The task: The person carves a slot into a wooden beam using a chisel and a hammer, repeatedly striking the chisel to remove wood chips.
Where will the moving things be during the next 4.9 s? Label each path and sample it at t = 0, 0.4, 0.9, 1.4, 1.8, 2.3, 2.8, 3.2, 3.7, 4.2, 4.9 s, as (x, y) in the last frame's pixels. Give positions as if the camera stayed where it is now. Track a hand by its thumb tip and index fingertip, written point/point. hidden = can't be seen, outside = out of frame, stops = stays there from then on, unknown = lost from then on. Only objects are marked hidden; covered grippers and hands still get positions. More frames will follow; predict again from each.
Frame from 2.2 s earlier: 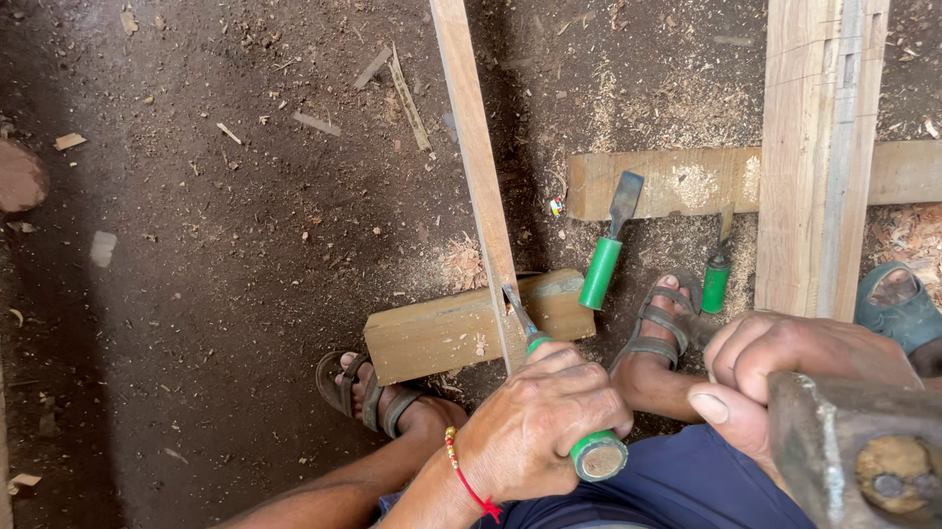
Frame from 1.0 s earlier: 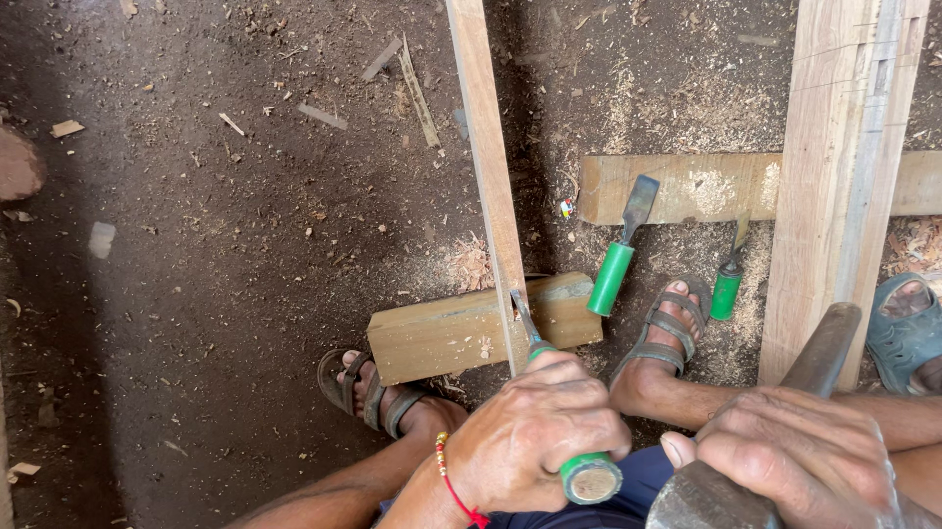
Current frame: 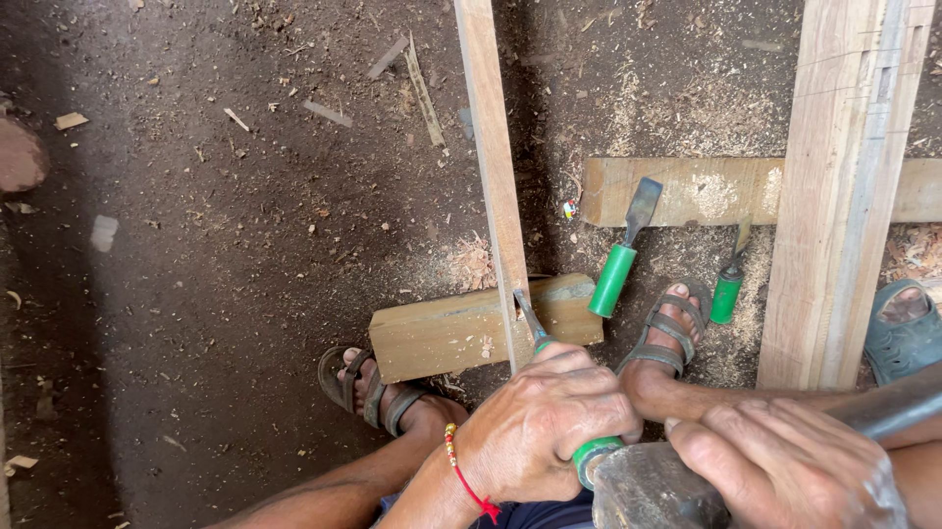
narrow chisel with green handle: (556, 367) (562, 377) (554, 398) (567, 384) (546, 390) (548, 400) (538, 381) hidden hidden hidden (556, 396)
adze-shaped hammer with dark handle: (751, 463) (760, 475) (757, 450) outside (705, 396) (710, 422) (686, 412) (700, 423) (682, 415) (683, 389) (733, 442)
left hand: (598, 470)/(618, 441) (607, 480)/(631, 452) (577, 433)/(623, 404) (579, 411)/(622, 383) (577, 422)/(609, 375) (576, 416)/(612, 368) (559, 396)/(598, 362) (565, 375)/(591, 348) (570, 388)/(603, 341) (579, 383)/(609, 337) (568, 410)/(605, 366)
right hand: (707, 467)/(693, 424) (712, 469)/(709, 444) (652, 451)/(676, 416) outside (671, 423)/(689, 407) (669, 427)/(687, 405) (665, 423)/(669, 404) (666, 431)/(670, 423) (658, 435)/(656, 417) (655, 412)/(661, 394) (665, 459)/(667, 439)

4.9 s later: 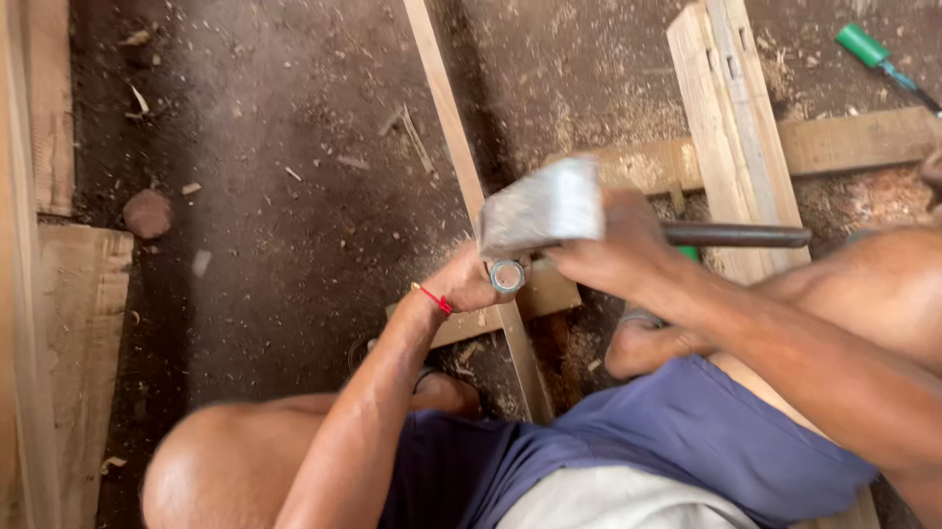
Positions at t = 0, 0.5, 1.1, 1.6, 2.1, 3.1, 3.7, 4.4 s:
narrow chisel with green handle: (506, 275) (502, 257) (525, 303) (490, 210) (501, 192) (441, 270) (440, 272) (435, 295)
adze-shaped hammer with dark handle: (574, 215) (600, 210) (647, 226) (646, 224) (630, 203) (605, 207) (597, 209) (482, 252)
left hand: (519, 288)/(531, 245) (515, 276)/(522, 260) (554, 290)/(537, 292) (503, 182)/(494, 182) (506, 137)/(496, 125) (430, 282)/(403, 267) (440, 285)/(413, 270) (479, 281)/(456, 252)
right hand: (542, 238)/(541, 227) (553, 230)/(554, 224) (551, 253)/(577, 246) (564, 249)/(584, 250) (554, 234)/(578, 238) (538, 244)/(564, 247) (533, 256)/(551, 253) (470, 271)/(459, 244)

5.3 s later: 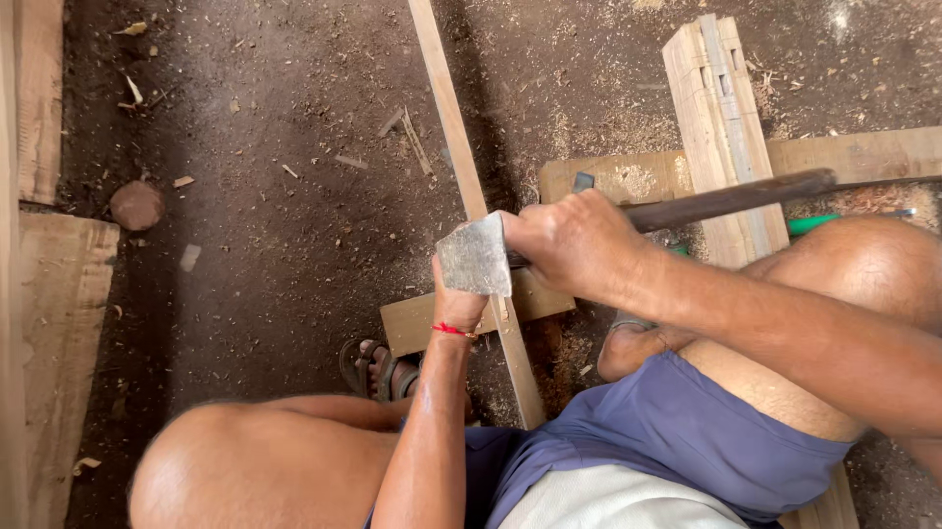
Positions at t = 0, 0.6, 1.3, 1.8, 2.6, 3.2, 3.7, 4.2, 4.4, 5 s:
narrow chisel with green handle: hidden hidden hidden (480, 241) (490, 203) (493, 135) (601, 183) (623, 185) (629, 182) (610, 190)
adze-shaped hammer with dark handle: (508, 247) (539, 235) (605, 251) (551, 236) (654, 275) (657, 237) (878, 146) (918, 157) (893, 162) (708, 163)
left hand: (502, 248)/(492, 227) (516, 249)/(504, 224) (524, 246)/(518, 226) (522, 238)/(516, 222) (524, 192)/(512, 194) (518, 77)/(503, 81) (631, 212)/(629, 174) (639, 215)/(637, 185) (641, 213)/(639, 184) (611, 216)/(632, 191)
right hand: (529, 240)/(518, 228) (530, 244)/(524, 229) (551, 244)/(556, 235) (552, 248)/(554, 233) (561, 277)/(591, 280) (569, 252)/(596, 258) (775, 155)/(794, 169) (828, 156)/(852, 168) (795, 155)/(813, 163) (665, 190)/(688, 192)

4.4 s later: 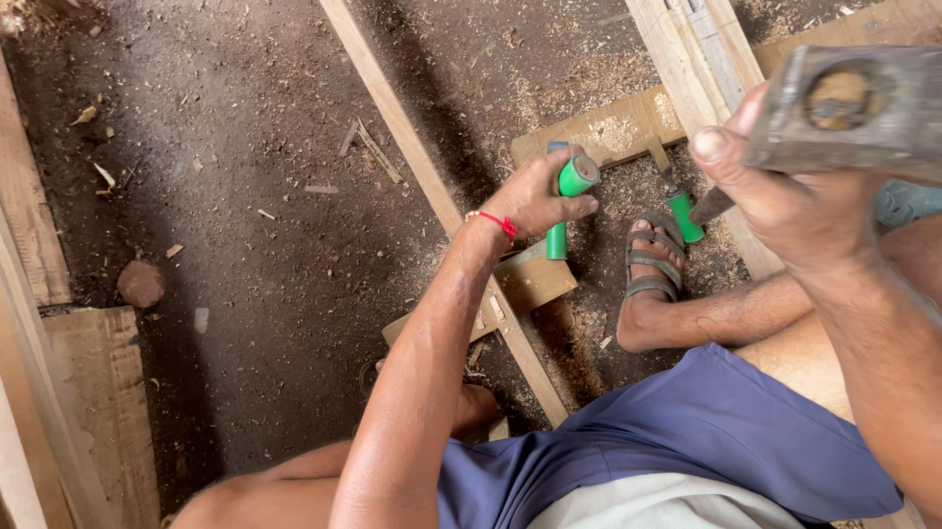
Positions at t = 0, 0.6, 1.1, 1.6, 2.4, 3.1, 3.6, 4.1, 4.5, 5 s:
narrow chisel with green handle: (573, 179) (559, 188) (511, 220) (478, 233) (453, 244) (505, 263) (488, 214) (498, 220) (506, 230) (484, 245)
adze-shaped hammer with dark handle: (824, 125) (657, 131) (634, 180) (633, 200) (547, 229) (716, 185) (718, 156) (709, 139) (701, 152) (625, 223)
left hand: (592, 210)/(585, 177) (567, 216)/(582, 184) (539, 244)/(549, 202) (514, 262)/(512, 228) (507, 258)/(499, 231) (525, 278)/(521, 258) (537, 232)/(512, 212) (543, 239)/(518, 222) (541, 255)/(531, 227) (517, 264)/(514, 238)
right hand: (712, 139)/(737, 141) (619, 172)/(645, 167) (570, 183)/(567, 170) (557, 220)/(552, 199) (502, 249)/(496, 227) (586, 209)/(612, 195) (602, 201)/(628, 197) (598, 198)/(618, 200) (581, 203)/(607, 199) (551, 257)/(545, 221)

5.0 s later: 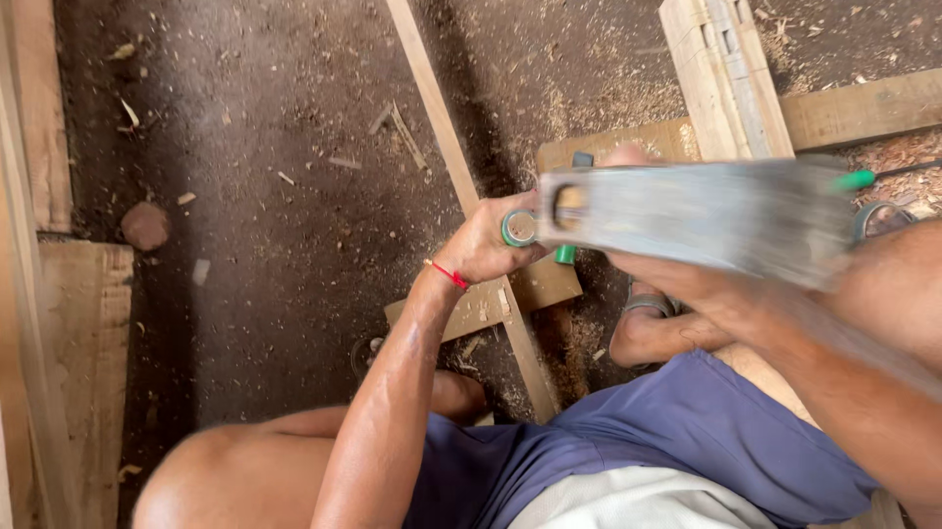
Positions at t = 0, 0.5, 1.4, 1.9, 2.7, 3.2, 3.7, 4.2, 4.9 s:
narrow chisel with green handle: (517, 229) (519, 231) (499, 226) (504, 225) (517, 249) (515, 265) (412, 254) (404, 272) (404, 272)
adze-shaped hammer with dark handle: (677, 217) (688, 251) (579, 217) (606, 191) (809, 100) (816, 85) (822, 95) (787, 84) (782, 91)
wide chisel with green handle: (565, 253) (565, 253) (565, 253) (565, 253) (565, 253) (565, 253) (565, 253) (565, 253) (529, 213)
left hand: (546, 253)/(546, 227) (540, 259)/(554, 217) (534, 251)/(540, 216) (537, 241)/(533, 219) (546, 250)/(525, 251) (562, 252)/(540, 244) (423, 262)/(395, 229) (583, 225)/(580, 205) (539, 252)/(521, 192)
right hand: (596, 242)/(598, 205) (585, 231)/(581, 206) (560, 222)/(559, 217) (561, 196)/(560, 189) (773, 71)/(802, 73) (783, 77)/(812, 70) (767, 78)/(797, 73) (735, 72)/(755, 76) (733, 84)/(754, 82)

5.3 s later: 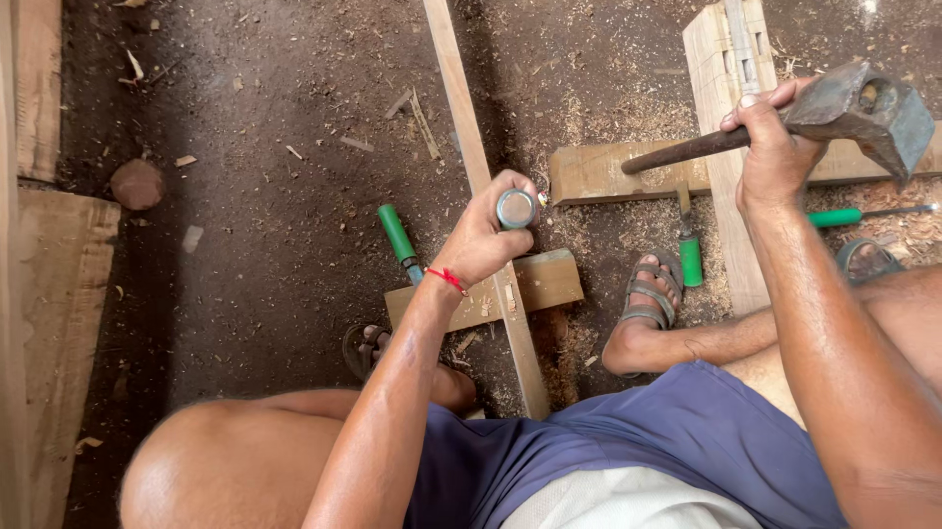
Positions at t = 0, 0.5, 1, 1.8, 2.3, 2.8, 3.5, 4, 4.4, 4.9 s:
adze-shaped hammer with dark handle: (798, 118) (794, 118) (794, 114) (793, 117) (786, 116) (781, 115) (774, 120) (740, 132) (632, 207) (632, 210)
wide chisel with green handle: (514, 210) (533, 229) (540, 237) (542, 240) (541, 236) (543, 236) (542, 233) (543, 234) (532, 234) (520, 238)
left hand: (528, 240)/(534, 207) (536, 260)/(555, 231) (537, 266)/(562, 240) (534, 270)/(561, 243) (535, 267)/(561, 238) (538, 265)/(563, 237) (537, 264)/(562, 236) (540, 269)/(561, 237) (540, 264)/(564, 231) (534, 268)/(554, 236)
right hand: (749, 110)/(773, 104) (742, 110)/(764, 106) (745, 110)/(770, 99) (742, 111)/(766, 104) (736, 109)/(760, 105) (731, 110)/(753, 104) (720, 115)/(745, 110) (650, 159)/(672, 146) (601, 231)/(597, 217) (584, 223)/(579, 216)

